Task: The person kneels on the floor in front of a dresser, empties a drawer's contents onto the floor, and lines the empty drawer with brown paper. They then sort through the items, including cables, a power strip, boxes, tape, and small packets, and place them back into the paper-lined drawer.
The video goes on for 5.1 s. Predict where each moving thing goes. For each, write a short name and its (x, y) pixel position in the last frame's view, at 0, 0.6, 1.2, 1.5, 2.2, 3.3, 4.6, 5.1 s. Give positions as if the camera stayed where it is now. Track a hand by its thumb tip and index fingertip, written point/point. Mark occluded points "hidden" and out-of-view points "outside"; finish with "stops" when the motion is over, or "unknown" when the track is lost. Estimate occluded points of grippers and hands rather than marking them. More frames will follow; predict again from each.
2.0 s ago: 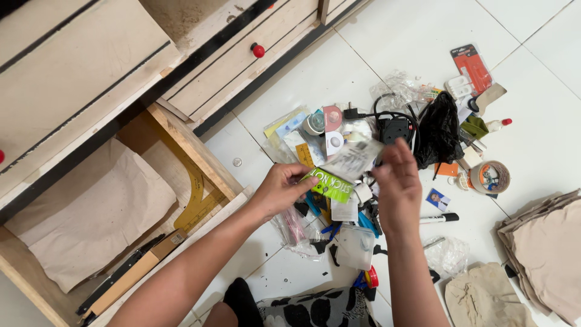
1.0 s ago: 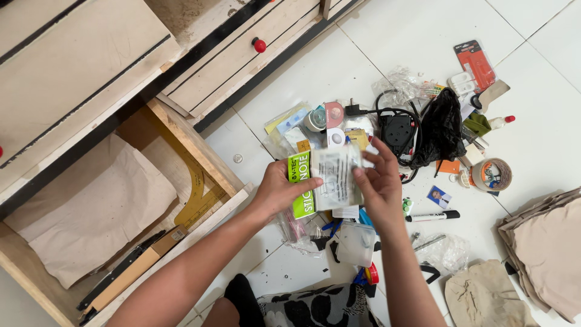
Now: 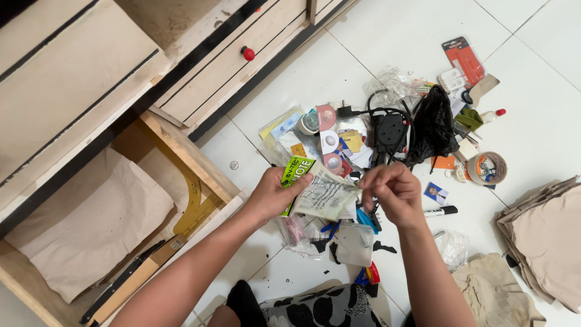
green sticky note packet: (318, 190) (305, 184) (308, 196) (311, 179) (316, 177) (443, 206) (508, 218) (511, 221)
pink and white card strip: (329, 141) (329, 141) (329, 141) (329, 141) (329, 141) (329, 141) (350, 147) (333, 159)
left hand: (311, 177)/(312, 185) (293, 166)/(285, 168) (302, 175)/(296, 176) (296, 163)/(288, 166) (304, 164)/(302, 159) (425, 209)/(438, 205) (347, 152)/(336, 136) (304, 147)/(299, 132)
right hand: (379, 188)/(381, 186) (377, 180)/(368, 177) (348, 197)/(335, 190) (354, 183)/(353, 174) (351, 178)/(366, 159) (457, 225)/(449, 196) (490, 210)/(536, 183) (369, 178)/(357, 149)

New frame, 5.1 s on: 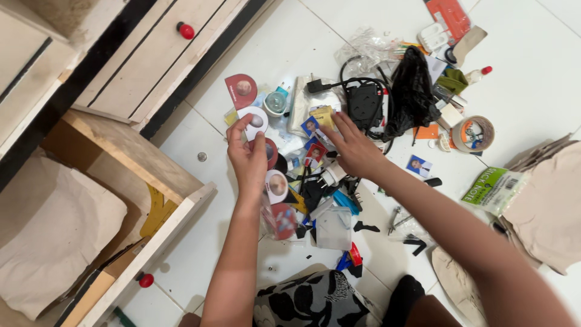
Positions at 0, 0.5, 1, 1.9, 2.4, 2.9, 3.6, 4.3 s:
pink and white card strip: (264, 154) (272, 163) (282, 226) stops
bunch of small ID photos: (321, 124) (344, 137) (329, 151) (320, 156) (316, 153) stops
thick black power cable: (357, 84) (357, 84) (357, 84) (360, 94) (354, 112) (299, 97) (332, 108) (329, 145)
black plastic power socket block: (364, 104) (364, 104) (364, 104) (353, 106) (343, 119) (328, 122) stops
black plastic bag: (413, 93) (413, 93) (413, 93) (413, 93) (415, 77) (416, 77) (415, 87) (415, 87)
left hand: (261, 134)/(253, 118) (287, 153)/(276, 139) (316, 156)/(305, 156) (306, 160)/(307, 153) (334, 141)/(322, 110) (207, 99)/(227, 102) (215, 148)/(234, 169) (302, 166)/(300, 188)
right hand: (339, 158)/(323, 129) (350, 141)/(350, 127) (343, 164)/(346, 129) (357, 106)/(381, 96) (371, 120)/(367, 116) (369, 136)/(360, 131) (405, 106)/(400, 98) (353, 147)/(356, 134)

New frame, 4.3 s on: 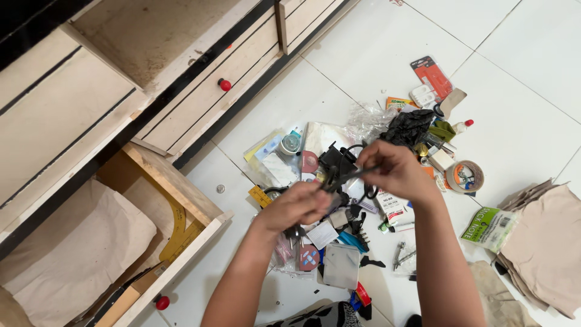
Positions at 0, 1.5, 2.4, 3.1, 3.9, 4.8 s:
thick black power cable: (340, 177) (318, 182) (287, 162) (157, 154) (77, 197) (121, 202)
left hand: (319, 190)/(317, 211) (298, 166)/(305, 194) (265, 144)/(283, 149) (161, 140)/(178, 119) (113, 159)/(127, 169) (120, 164)/(139, 159)
right hand: (362, 178)/(364, 167) (339, 156)/(332, 136) (330, 162)/(311, 165) (229, 147)/(228, 155) (131, 205)/(154, 155) (170, 223)/(168, 192)

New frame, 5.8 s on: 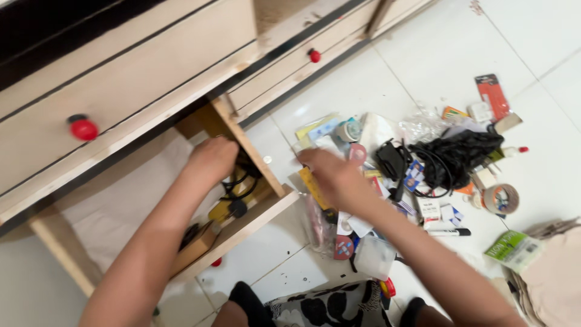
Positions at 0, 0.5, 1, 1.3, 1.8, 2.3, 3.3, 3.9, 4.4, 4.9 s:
thick black power cable: (239, 180) (260, 174) stops
black power cord with plug: (428, 173) (419, 157) (383, 152) (339, 152) (348, 107) (386, 106) (367, 156) (336, 122) (371, 141) (373, 153)
left hand: (222, 156)/(227, 158) (297, 171)/(299, 167) (379, 172)/(374, 185) (335, 128)/(340, 152) (254, 80)/(271, 103) (265, 93)/(277, 115) (393, 169)/(392, 160) (340, 123)/(336, 122) (360, 151)/(355, 140) (380, 163)/(377, 151)
right hand: (315, 177)/(304, 162) (426, 157)/(437, 138) (391, 167)/(396, 142) (361, 176)/(357, 154) (436, 163)/(421, 165) (510, 154)/(507, 145) (410, 154)/(400, 145) (414, 164)/(397, 153) (445, 179)/(434, 170) (405, 158)/(424, 150)

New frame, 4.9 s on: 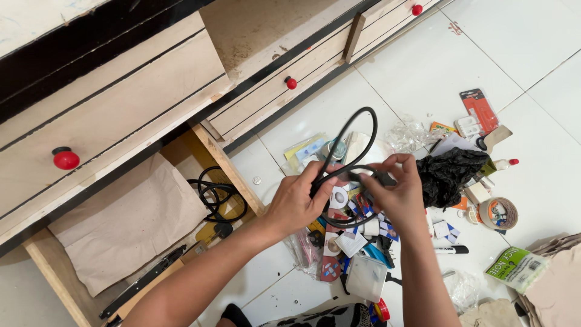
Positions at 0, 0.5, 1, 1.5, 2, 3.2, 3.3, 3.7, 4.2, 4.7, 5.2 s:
black power cord with plug: (348, 170) (339, 178) (316, 159) (363, 220) (311, 155) (333, 166) (336, 169) (316, 178) (287, 166) (228, 157) (214, 190)
left hand: (334, 180)/(332, 169) (309, 156)/(313, 172) (300, 150)/(310, 162) (346, 214)/(337, 228) (305, 160)/(322, 140) (350, 186)/(337, 179) (352, 188)/(342, 182) (302, 167)/(310, 185) (289, 199)/(299, 174) (238, 170)/(243, 172) (214, 188)/(210, 184)
right hand: (370, 174)/(388, 165) (386, 177)/(414, 147) (329, 218)/(325, 184) (373, 204)/(382, 185) (354, 210)/(338, 177) (356, 213)/(345, 199) (365, 215)/(355, 201) (344, 178)/(341, 145) (297, 209)/(297, 195) (233, 160)/(230, 138) (206, 180)/(198, 166)

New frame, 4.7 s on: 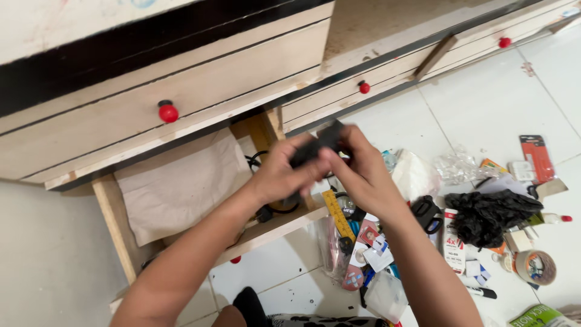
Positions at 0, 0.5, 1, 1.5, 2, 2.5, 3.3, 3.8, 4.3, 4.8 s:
black power cord with plug: (315, 150) (271, 176) (281, 186) (279, 181) (263, 193) (262, 191) (266, 191) (267, 194) (278, 190) (275, 189)
left hand: (321, 164)/(318, 167) (265, 174)/(259, 169) (287, 182)/(279, 148) (279, 192)/(277, 160) (247, 196)/(251, 149) (242, 185)/(247, 182) (237, 204)/(242, 205) (244, 202)/(249, 198) (267, 202)/(275, 167) (237, 187)/(262, 162)
right hand: (325, 153)/(324, 132) (283, 166)/(277, 151) (304, 180)/(296, 157) (301, 199)/(289, 187) (283, 201)/(286, 202) (291, 206)/(287, 200) (302, 193)/(297, 188) (274, 193)/(273, 188) (317, 189)/(307, 172) (377, 167)/(388, 149)

